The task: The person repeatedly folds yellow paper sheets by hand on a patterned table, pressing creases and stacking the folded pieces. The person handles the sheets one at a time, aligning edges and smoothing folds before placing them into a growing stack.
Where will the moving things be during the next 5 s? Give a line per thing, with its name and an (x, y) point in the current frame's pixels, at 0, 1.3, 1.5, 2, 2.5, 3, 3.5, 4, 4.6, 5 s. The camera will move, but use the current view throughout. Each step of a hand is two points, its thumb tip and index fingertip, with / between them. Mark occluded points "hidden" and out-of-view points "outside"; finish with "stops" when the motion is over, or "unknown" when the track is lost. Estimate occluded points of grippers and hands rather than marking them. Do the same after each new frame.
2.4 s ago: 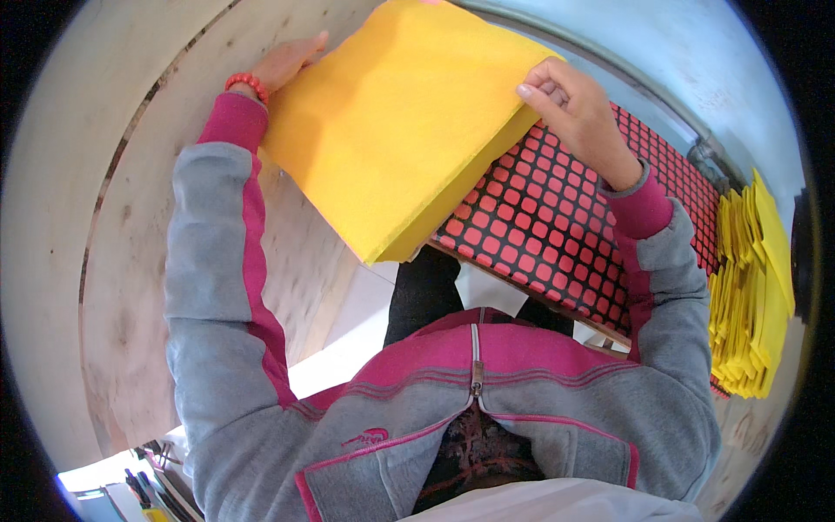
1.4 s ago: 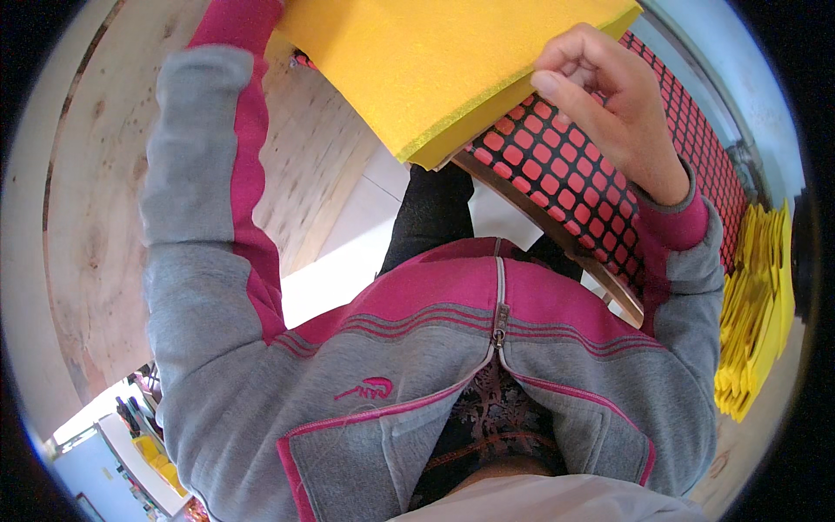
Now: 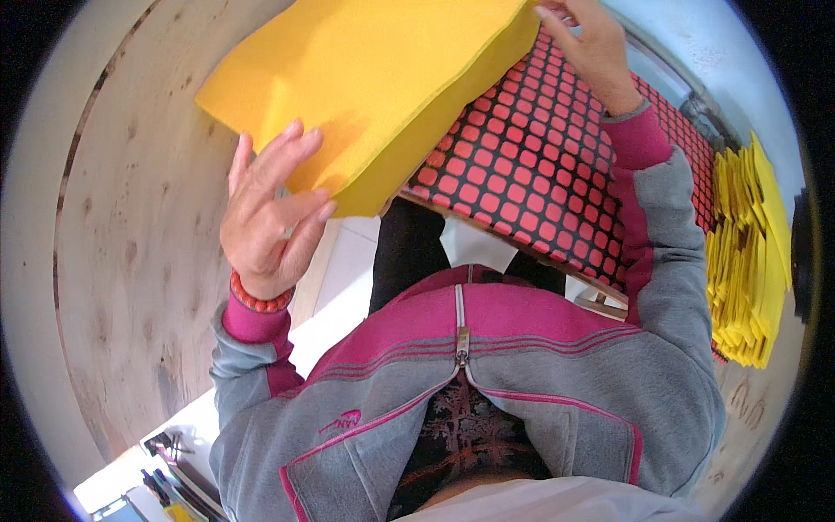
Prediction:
stack of yellow paper sheets: (365, 81) (348, 119) stops
left hand: (326, 201)/(320, 194) (334, 213)/(314, 197) (312, 204)/(305, 191) (309, 203)/(314, 193) (301, 207)/(304, 188) (303, 210)/(311, 187) (302, 210)/(311, 181) (301, 207)/(312, 182) (303, 205)/(314, 182) (297, 208)/(308, 175)
right hand: (544, 12)/(546, 0) (428, 123)/(406, 115) (424, 109)/(405, 101) (418, 106)/(401, 98) (418, 110)/(402, 101) (419, 115)/(403, 107) (421, 108)/(405, 101) (420, 111)/(404, 104) (433, 101)/(410, 92) (406, 109)/(397, 97)

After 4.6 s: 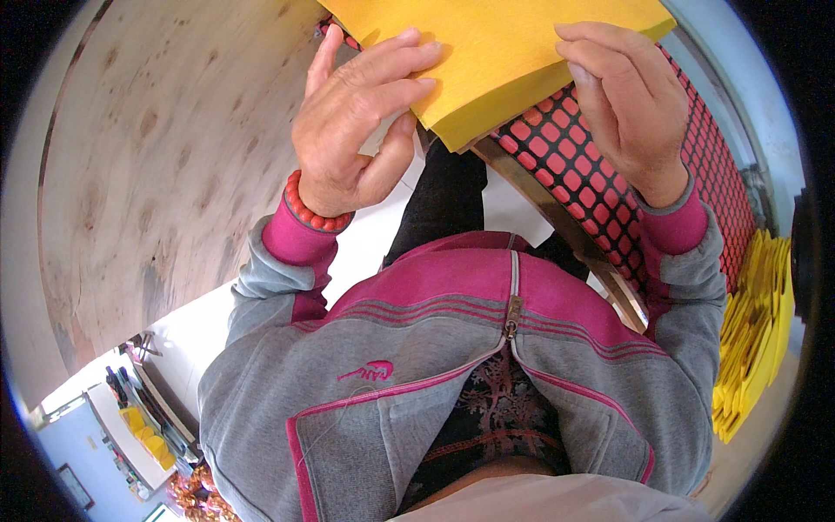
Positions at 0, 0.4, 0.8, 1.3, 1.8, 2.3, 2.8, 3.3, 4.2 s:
stack of yellow paper sheets: (492, 38) (490, 39) (482, 32) outside outside (495, 3) (471, 63) (462, 122) (479, 27)
left hand: (393, 111)/(428, 87) (382, 112)/(423, 76) (387, 113)/(435, 75) (395, 123)/(446, 80) (390, 127)/(443, 88) (389, 116)/(452, 78) (394, 108)/(452, 71) (398, 110)/(448, 67) (393, 97)/(444, 63)
right hand: (582, 61)/(569, 42) (552, 56)/(550, 40) (557, 69)/(546, 38) (558, 58)/(571, 0) outside outside (529, 277)/(524, 273) (549, 181)/(565, 165) (517, 281)/(526, 272)

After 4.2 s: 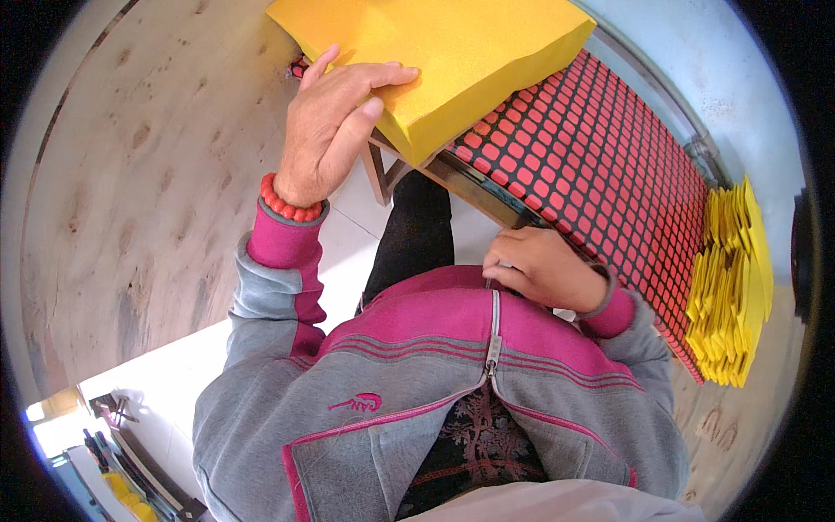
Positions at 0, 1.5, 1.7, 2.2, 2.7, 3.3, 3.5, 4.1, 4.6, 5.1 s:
left hand: (367, 106)/(405, 78) (373, 81)/(377, 69) (370, 78)/(368, 72) (374, 92)/(378, 87) (377, 86)/(373, 85) (374, 85)/(373, 80) (365, 90)/(367, 74) (377, 90)/(378, 81) (368, 80)/(371, 76) (374, 89)/(372, 85)
right hand: (490, 278)/(497, 268) (438, 88)/(442, 77) (433, 89)/(432, 77) (434, 89)/(435, 76) (434, 90)/(448, 71) (430, 95)/(433, 79) (430, 92)/(433, 78) stops

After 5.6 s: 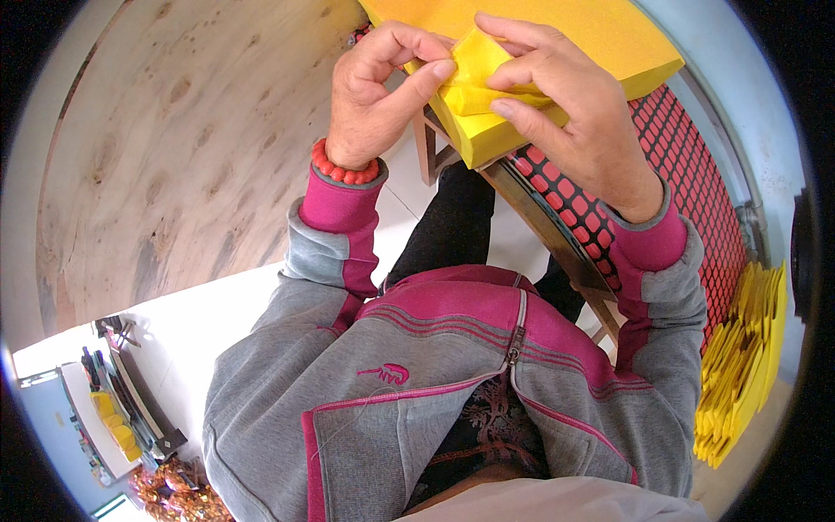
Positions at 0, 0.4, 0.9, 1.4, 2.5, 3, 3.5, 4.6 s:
stack of yellow paper sheets: (515, 46) (515, 46) (516, 46) (492, 106) (517, 52) (510, 51) stops
left hand: (443, 69)/(439, 57) (442, 68)/(443, 62) (434, 95)/(457, 85) (395, 63)/(420, 54) (449, 92)/(458, 80) (442, 77)/(460, 79) (429, 91)/(463, 86) (449, 93)/(459, 87)
right hand: (505, 98)/(509, 80) (510, 102)/(511, 89) (514, 97)/(520, 84) (502, 293)/(502, 282) (531, 282)/(540, 272) (513, 110)/(513, 90) (490, 113)/(491, 92) (504, 90)/(506, 85)

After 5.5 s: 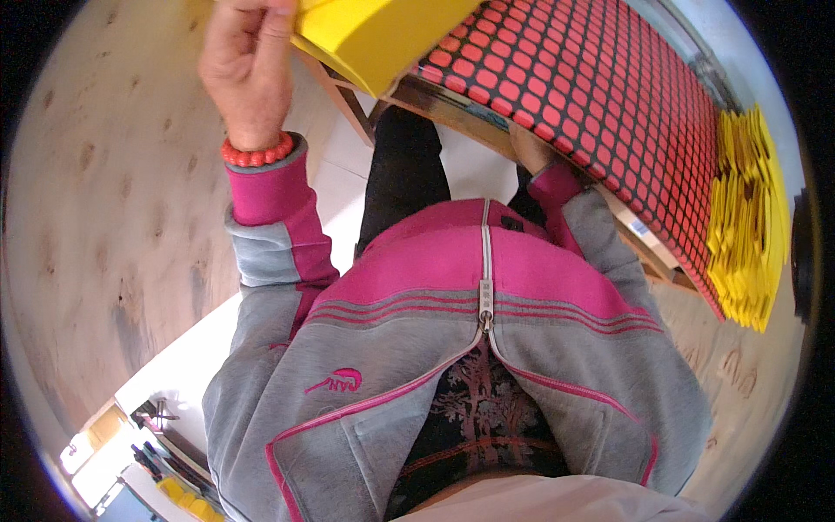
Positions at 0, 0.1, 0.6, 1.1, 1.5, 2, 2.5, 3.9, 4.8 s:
stack of yellow paper sheets: (365, 20) (376, 5) outside outside stops
left hand: (273, 11)/(272, 5) (283, 17)/(296, 10) (302, 29)/(323, 15) (299, 17)/(332, 5) (287, 18)/(327, 2) (305, 26)/(318, 18) (290, 14)/(283, 3) (290, 17)/(276, 7) (316, 23)/(311, 18)
right hand: (510, 115)/(509, 105) (513, 110)/(517, 98) (515, 110)/(529, 99) (465, 140)/(465, 119) (368, 17)/outside (365, 9)/outside (363, 19)/outside (363, 13)/outside (353, 6)/outside

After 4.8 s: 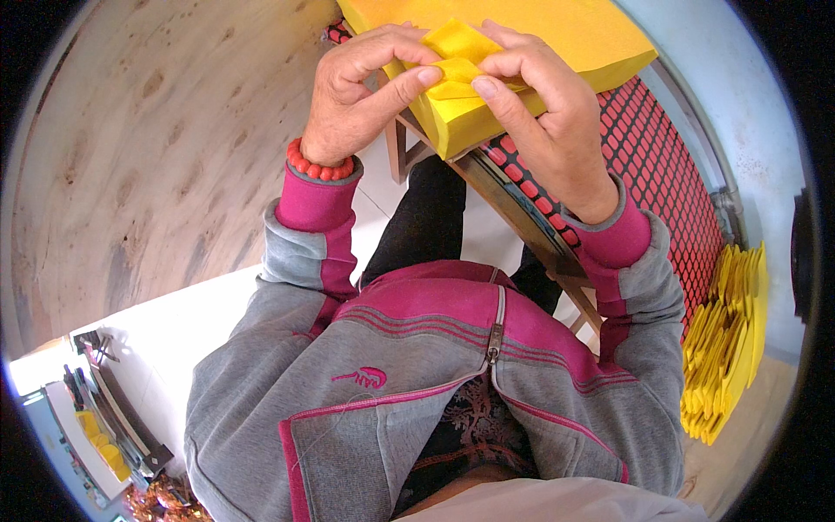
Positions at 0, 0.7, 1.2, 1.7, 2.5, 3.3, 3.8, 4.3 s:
stack of yellow paper sheets: (489, 39) (491, 40) (483, 38) (484, 43) (481, 82) (486, 46) stops
left hand: (434, 77)/(430, 69) (432, 85)/(431, 65) (435, 87)/(441, 61) (440, 76)/(437, 66) (411, 41)/(398, 36) (419, 62)/(451, 64) (418, 68)/(447, 68) (426, 66)/(432, 54)
right hand: (478, 84)/(490, 77) (478, 83)/(492, 73) (485, 84)/(489, 67) (510, 205)/(523, 185) (544, 193)/(556, 183) (493, 121)/(492, 83) (478, 92)/(487, 76) (484, 89)/(508, 71)

